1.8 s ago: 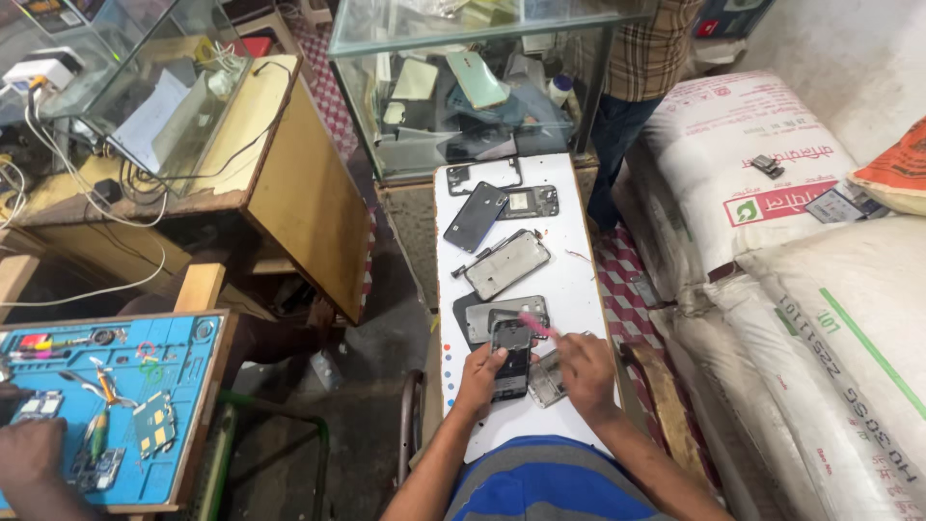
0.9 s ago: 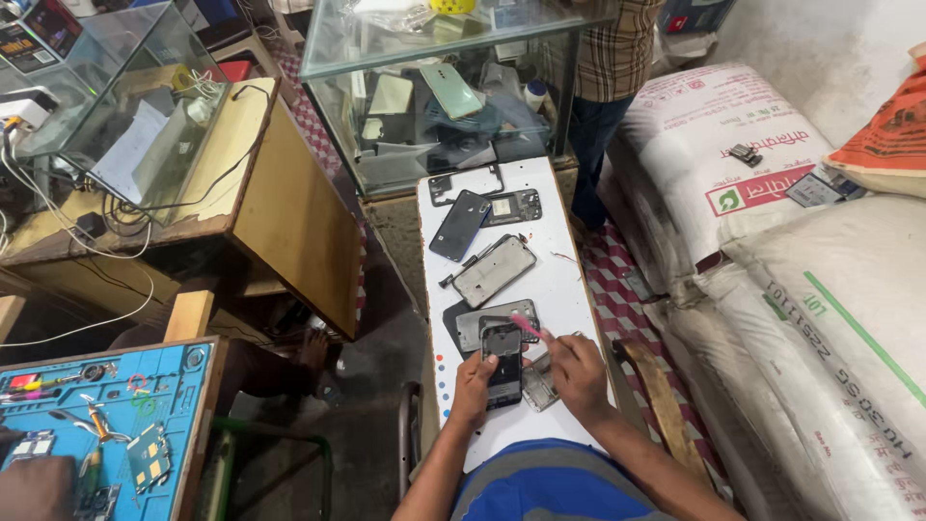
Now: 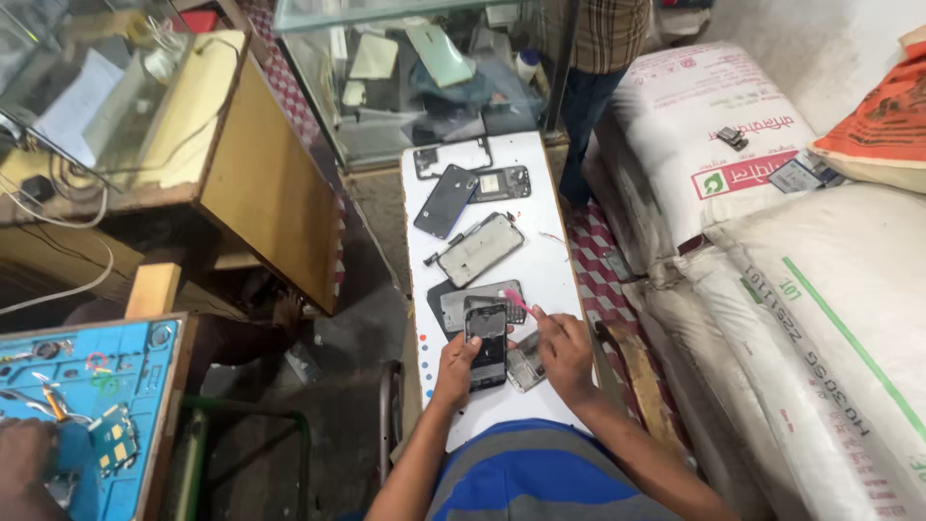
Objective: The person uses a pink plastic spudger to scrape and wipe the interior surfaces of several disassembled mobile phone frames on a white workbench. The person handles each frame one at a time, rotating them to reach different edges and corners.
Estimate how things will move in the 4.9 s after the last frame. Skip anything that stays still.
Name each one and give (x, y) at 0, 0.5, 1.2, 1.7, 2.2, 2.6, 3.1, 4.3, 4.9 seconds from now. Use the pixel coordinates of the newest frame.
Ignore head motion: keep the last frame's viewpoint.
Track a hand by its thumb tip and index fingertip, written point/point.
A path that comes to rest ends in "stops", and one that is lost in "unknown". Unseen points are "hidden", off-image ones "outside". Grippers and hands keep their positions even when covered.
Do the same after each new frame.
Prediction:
black phone frame: (486, 347) (493, 352) (488, 350) (494, 350) (486, 344) (490, 339) (481, 337) (497, 362) (536, 360)
pink plastic brush-like spudger: (534, 314) (516, 339) (540, 320) (515, 337) (530, 314) (508, 327) (532, 310) (530, 330) (566, 336)
left hand: (478, 337)/(498, 329) (486, 339)/(501, 333) (481, 340)/(501, 331) (489, 338)/(501, 333) (477, 331)/(495, 324) (481, 328)/(496, 323) (473, 331)/(490, 324) (491, 357)/(502, 349) (530, 354)/(533, 343)
right hand: (543, 328)/(534, 307) (523, 349)/(519, 346) (546, 332)/(538, 315) (529, 345)/(513, 333) (537, 324)/(525, 311) (525, 331)/(509, 318) (538, 322)/(523, 307) (537, 339)/(529, 331) (574, 351)/(564, 336)

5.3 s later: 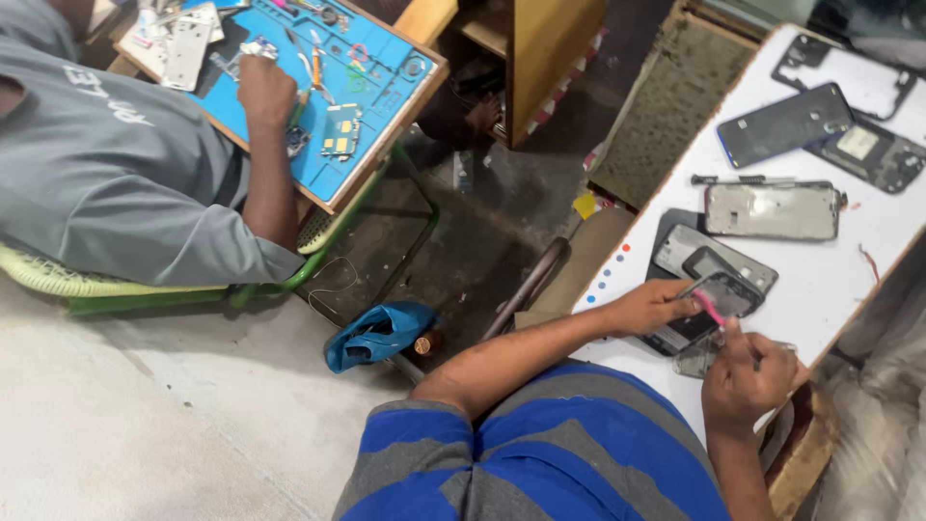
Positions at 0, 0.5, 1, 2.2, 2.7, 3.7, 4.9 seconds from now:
black phone frame: (699, 314) (716, 308) (723, 300) (722, 302) (714, 304) (716, 309) (760, 313)
pink plastic brush-like spudger: (726, 326) (751, 317) (770, 307) (783, 307) (782, 307) (775, 320) (796, 345)
left hand: (698, 306)/(707, 309) (716, 299)/(724, 296) (728, 291)/(730, 291) (724, 295)/(735, 294) (719, 296)/(730, 298) (714, 299)/(727, 299) (817, 332)/(829, 278)
right hand: (738, 339)/(733, 324) (765, 331)/(760, 314) (776, 320)/(772, 302) (784, 324)/(783, 302) (785, 324)/(782, 305) (776, 335)/(774, 316) (754, 343)/(741, 346)

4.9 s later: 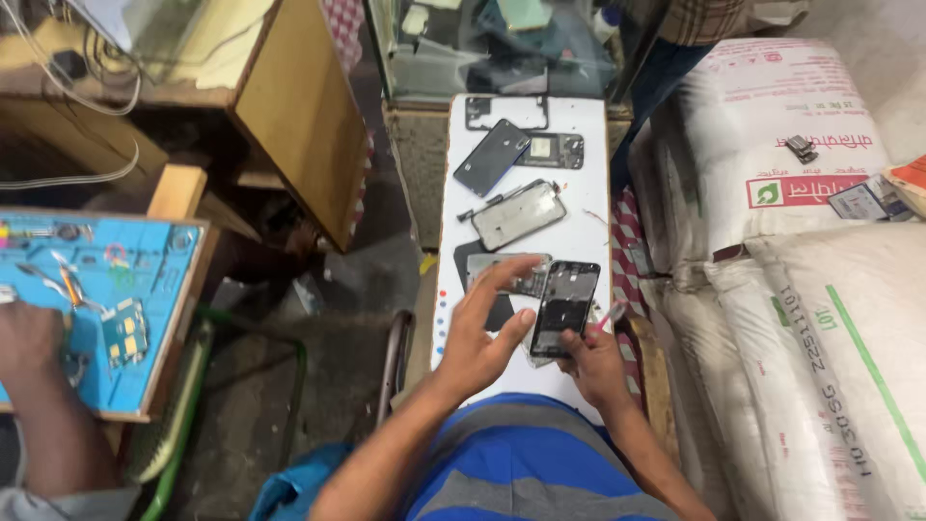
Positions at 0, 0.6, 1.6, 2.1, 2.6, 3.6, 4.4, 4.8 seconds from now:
black phone frame: (564, 308) (627, 317) (625, 340) (615, 355) (616, 331) (565, 330) (536, 319) (529, 320)
pink plastic brush-like spudger: (598, 326) (643, 336) (642, 356) (639, 367) (636, 346) (601, 352) (616, 361) (553, 376)
left hand: (528, 316)/(526, 271) (653, 491)/(652, 447) (453, 352)/(561, 280) (444, 286)/(442, 277) (486, 317)/(477, 310) (487, 344)/(484, 309) (501, 327)/(507, 301) (496, 339)/(495, 308)
right hand: (567, 335)/(563, 342) (637, 342)/(611, 340) (632, 364)/(606, 361) (623, 373)/(615, 378) (625, 350)/(610, 357) (579, 350)/(571, 358) (609, 362)/(616, 339) (557, 388)/(558, 365)

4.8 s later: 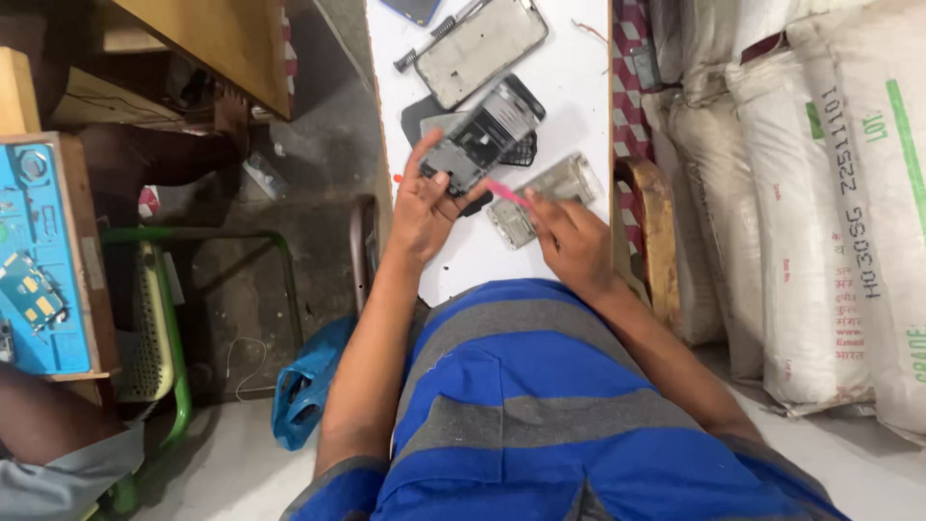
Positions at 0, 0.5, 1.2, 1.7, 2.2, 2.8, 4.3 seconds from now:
black phone frame: (483, 136) (477, 138) (505, 164) (506, 166) (506, 172) (510, 173) (494, 159)
pink plastic brush-like spudger: (524, 203) (546, 172) (519, 196) (523, 186) (542, 169) (555, 175) (547, 171)
left hand: (443, 171)/(437, 130) (450, 180)/(439, 138) (470, 175)/(477, 148) (466, 182)/(479, 152) (473, 190)/(481, 159) (480, 201)/(485, 167) (456, 178)/(468, 152)
right hand: (532, 217)/(528, 188) (546, 188)/(549, 163) (536, 210)/(514, 189) (534, 196)/(517, 174) (551, 187)/(540, 155) (558, 186)/(551, 154) (560, 191)/(546, 163)

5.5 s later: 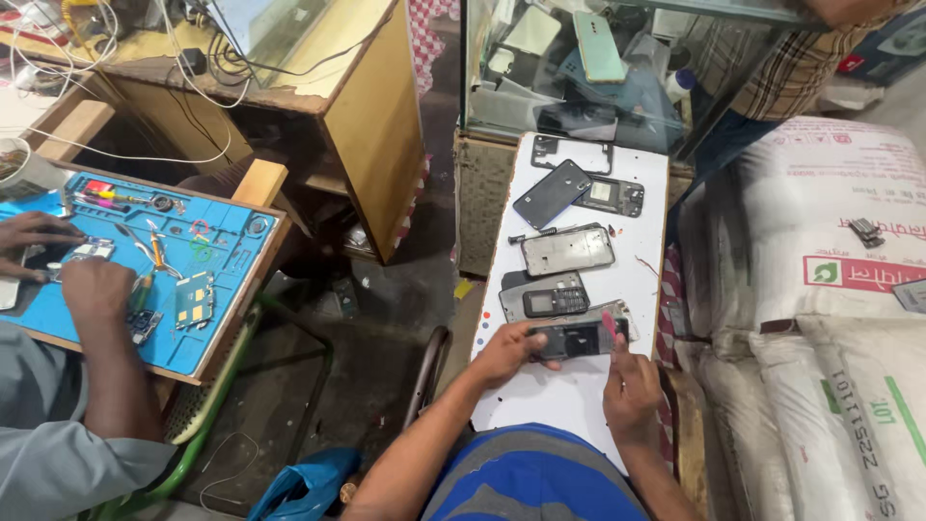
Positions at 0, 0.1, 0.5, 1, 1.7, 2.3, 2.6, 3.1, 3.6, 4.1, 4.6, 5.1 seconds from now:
black phone frame: (577, 340) (576, 343) (570, 331) (574, 354) (573, 355) (577, 352) (571, 335) (567, 335) (578, 346) (575, 346) (576, 352) (583, 360)
pink plastic brush-like spudger: (618, 344) (617, 346) (623, 350) (628, 353) (627, 360) (632, 355) (633, 357) (633, 356) (634, 356) (629, 356) (619, 363) (580, 377)
left hand: (544, 335)/(557, 326) (547, 339)/(562, 332) (532, 331)/(550, 321) (544, 345)/(558, 338) (540, 346)/(557, 340) (545, 345)/(559, 338) (532, 333)/(550, 326) (531, 333)/(546, 325) (540, 337)/(555, 329) (542, 339)/(559, 333) (540, 348)/(557, 340) (550, 361)/(566, 339)
right hand: (614, 356)/(614, 336) (615, 359)/(618, 337) (621, 364)/(624, 343) (623, 369)/(631, 346) (623, 373)/(629, 351) (627, 368)/(635, 348) (628, 370)/(633, 348) (628, 371)/(634, 349) (632, 371)/(636, 350) (624, 370)/(630, 347) (617, 376)/(615, 352) (598, 386)/(586, 366)

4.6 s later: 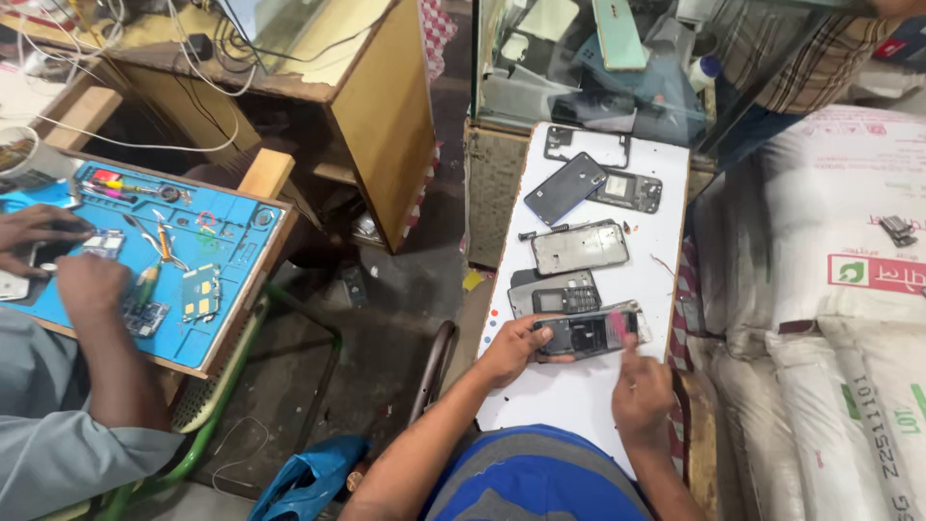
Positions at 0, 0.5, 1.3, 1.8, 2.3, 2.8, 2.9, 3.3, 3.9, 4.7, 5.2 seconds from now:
black phone frame: (584, 333) (592, 341) (598, 326) (594, 328) (594, 326) (591, 320) (591, 321) (589, 319) (586, 323) (578, 311) (559, 292)
pink plastic brush-like spudger: (628, 344) (588, 357) (602, 339) (593, 344) (593, 338) (586, 341) (587, 338) (583, 337) (596, 333) (555, 348) (582, 343)
left hand: (550, 328)/(566, 322) (559, 340)/(575, 320) (561, 335)/(581, 310) (546, 327)/(574, 310) (539, 313)/(572, 304) (540, 309)/(578, 304) (540, 309)/(578, 304) (534, 303)/(575, 301) (531, 306)/(572, 300) (521, 297)/(560, 293) (506, 296)/(540, 285)
right hand: (624, 358)/(625, 333) (605, 367)/(595, 346) (602, 361)/(599, 336) (596, 362)/(589, 336) (598, 358)/(591, 331) (589, 355)/(581, 334) (592, 354)/(583, 331) (587, 357)/(576, 332) (591, 352)/(583, 326) (567, 366)/(551, 343) (581, 359)/(573, 340)

